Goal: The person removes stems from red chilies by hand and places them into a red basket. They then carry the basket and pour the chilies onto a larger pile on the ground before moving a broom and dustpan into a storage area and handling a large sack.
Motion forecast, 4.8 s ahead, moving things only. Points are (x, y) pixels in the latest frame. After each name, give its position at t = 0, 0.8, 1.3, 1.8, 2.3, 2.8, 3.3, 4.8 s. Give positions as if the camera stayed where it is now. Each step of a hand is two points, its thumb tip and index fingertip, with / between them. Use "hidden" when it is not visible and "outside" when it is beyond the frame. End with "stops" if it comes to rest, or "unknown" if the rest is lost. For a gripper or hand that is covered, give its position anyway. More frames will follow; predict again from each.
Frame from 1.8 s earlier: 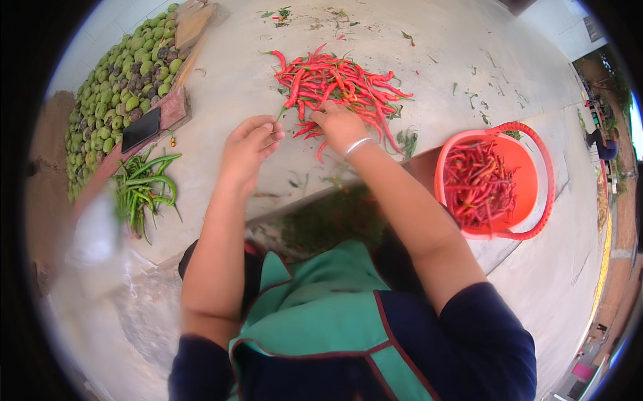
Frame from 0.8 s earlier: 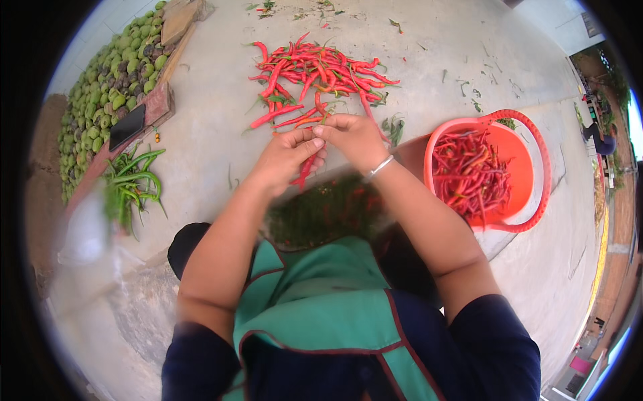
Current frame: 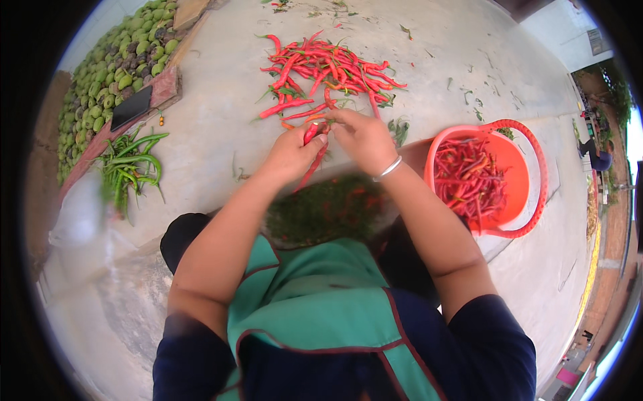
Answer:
handful of red chilies: (314, 145) (211, 141) (299, 137) (278, 130) (256, 123) (255, 117) (309, 143) (307, 140)
broken red chili piece with stem: hidden (300, 152) (300, 152) (300, 152) (300, 152) (322, 204) (326, 220) (326, 220)
left hand: (322, 136)/(325, 132) (225, 116)/(236, 114) (317, 137)/(319, 144) (290, 139)/(285, 129) (268, 128)/(257, 114) (269, 122)/(257, 113) (310, 145)/(302, 131) (319, 120)/(321, 118)
right hand: (339, 125)/(332, 119) (274, 113)/(271, 111) (323, 115)/(318, 105) (329, 148)/(335, 144) (323, 179)/(323, 182) (321, 178)/(321, 174) (331, 141)/(328, 137) (333, 141)/(336, 132)

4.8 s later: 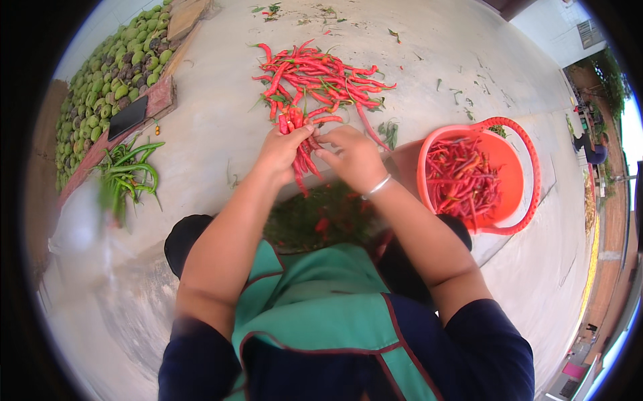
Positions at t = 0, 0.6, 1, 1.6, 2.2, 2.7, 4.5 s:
handful of red chilies: (298, 145) (277, 158) (297, 157) (463, 164) hidden hidden hidden
handful of red chilies: hidden hidden hidden hidden hidden (315, 130) (300, 145)
left hand: (310, 125)/(312, 124) (290, 138)/(291, 138) (313, 152)/(310, 150) (476, 145)/(478, 158) (294, 137)/(296, 116) (313, 137)/(318, 123) (309, 128)/(306, 138)
right hand: (324, 145)/(327, 137) (342, 146)/(348, 138) (352, 110)/(359, 105) (460, 188)/(468, 181) (361, 136)/(363, 132) (323, 137)/(329, 131) (346, 130)/(352, 129)

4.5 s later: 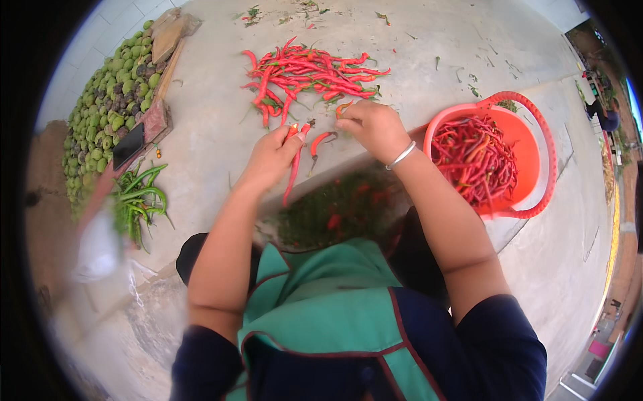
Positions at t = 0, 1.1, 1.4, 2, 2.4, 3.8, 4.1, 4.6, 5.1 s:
handful of red chilies: (295, 150) (300, 166) (294, 176) (291, 142) (259, 140) hidden hidden hidden hidden
handful of red chilies: hidden hidden hidden hidden hidden hidden (359, 92) (289, 112) (297, 134)
left hand: (301, 132)/(301, 141) (318, 178)/(321, 173) (309, 187)/(318, 186) (306, 135)/(307, 131) (269, 118)/(269, 123) (320, 134)/(321, 129) (295, 128)/(302, 122) (298, 107)/(310, 108) (286, 109)/(300, 110)
right hand: (340, 127)/(347, 126) (332, 176)/(344, 172) (326, 179)/(332, 189) (317, 155)/(318, 156) (342, 162)/(342, 149) (367, 133)/(366, 130) (368, 97)/(371, 90) (311, 138)/(318, 134) (321, 153)/(324, 150)

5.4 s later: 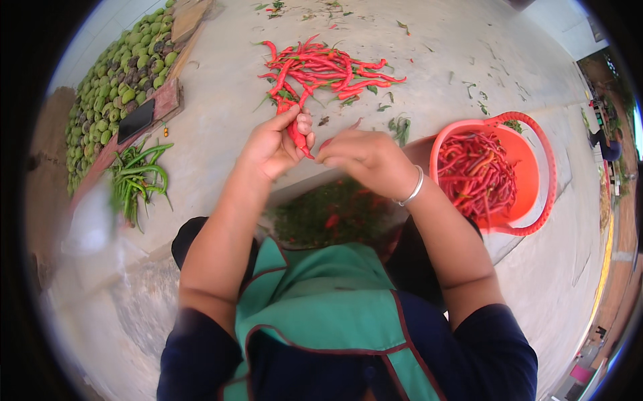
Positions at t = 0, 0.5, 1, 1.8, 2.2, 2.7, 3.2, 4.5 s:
handful of red chilies: (294, 128) (326, 152) (254, 126) (279, 147) (258, 125) (290, 131) (233, 116) hidden
left hand: (296, 103)/(308, 108) (338, 154)/(339, 161) (278, 135)/(275, 134) (287, 153)/(283, 142) (274, 124)/(268, 123) (310, 128)/(310, 129) (249, 109)/(245, 110) (384, 139)/(383, 138)
right hand: (333, 164)/(328, 156) (335, 140)/(334, 139) (342, 146)/(333, 141) (324, 157)/(319, 157) (349, 104)/(345, 97) (312, 118)/(310, 108) (280, 97)/(275, 90) (421, 191)/(413, 185)

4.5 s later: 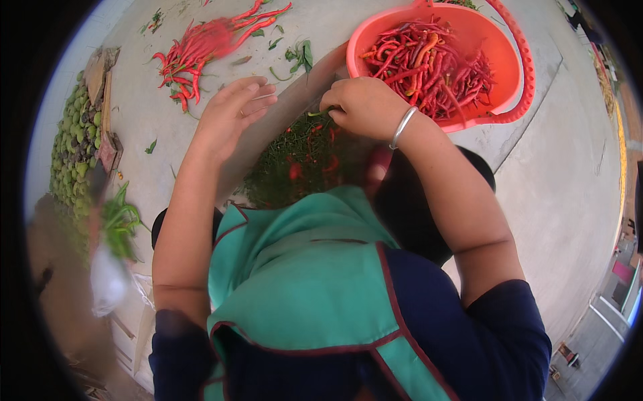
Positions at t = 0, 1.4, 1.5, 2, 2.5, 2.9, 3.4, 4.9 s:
pile of red chilies: (204, 45) (204, 45) (204, 45) (204, 45) (204, 45) (210, 60) stops
handful of red chilies: hidden (170, 136) (167, 127) (178, 99) (135, 133) (122, 133) (117, 150) (161, 114)
left hand: (257, 79)/(268, 77) (179, 117)/(182, 120) (176, 116)/(180, 118) (181, 94)/(197, 89) (136, 117)/(143, 110) (117, 123)/(124, 113) (115, 140)/(120, 131) (170, 102)/(175, 107)
right hand: (339, 109)/(329, 106) (248, 39)/(244, 32) (269, 23)/(266, 17) (209, 77)/(211, 71) (189, 118)/(197, 114) (174, 57)/(175, 47) (168, 53)/(168, 45) (238, 43)/(240, 29)

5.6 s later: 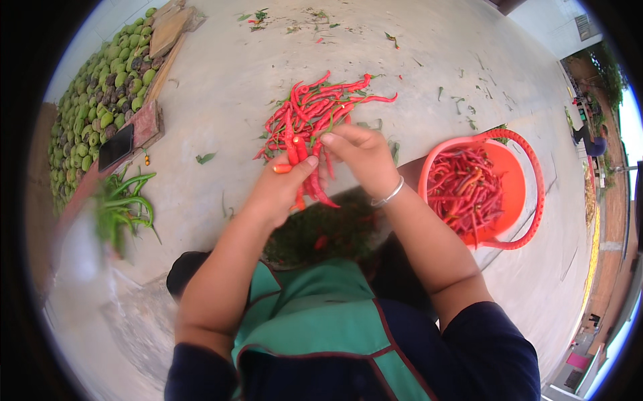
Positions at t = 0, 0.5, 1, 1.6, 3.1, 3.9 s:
handful of red chilies: (299, 160) (253, 150) (256, 142) (308, 146) hidden hidden
handful of red chilies: hidden hidden hidden hidden (332, 136) (323, 181)
left hand: (315, 156)/(322, 157) (265, 157)/(260, 157) (280, 146)/(271, 144) (325, 156)/(320, 147) (329, 151)/(330, 126) (332, 179)/(338, 174)
right hand: (327, 137)/(324, 144) (342, 177)/(338, 173) (331, 130)/(337, 135) (339, 135)/(338, 134) (356, 134)/(352, 129) (338, 165)/(331, 164)

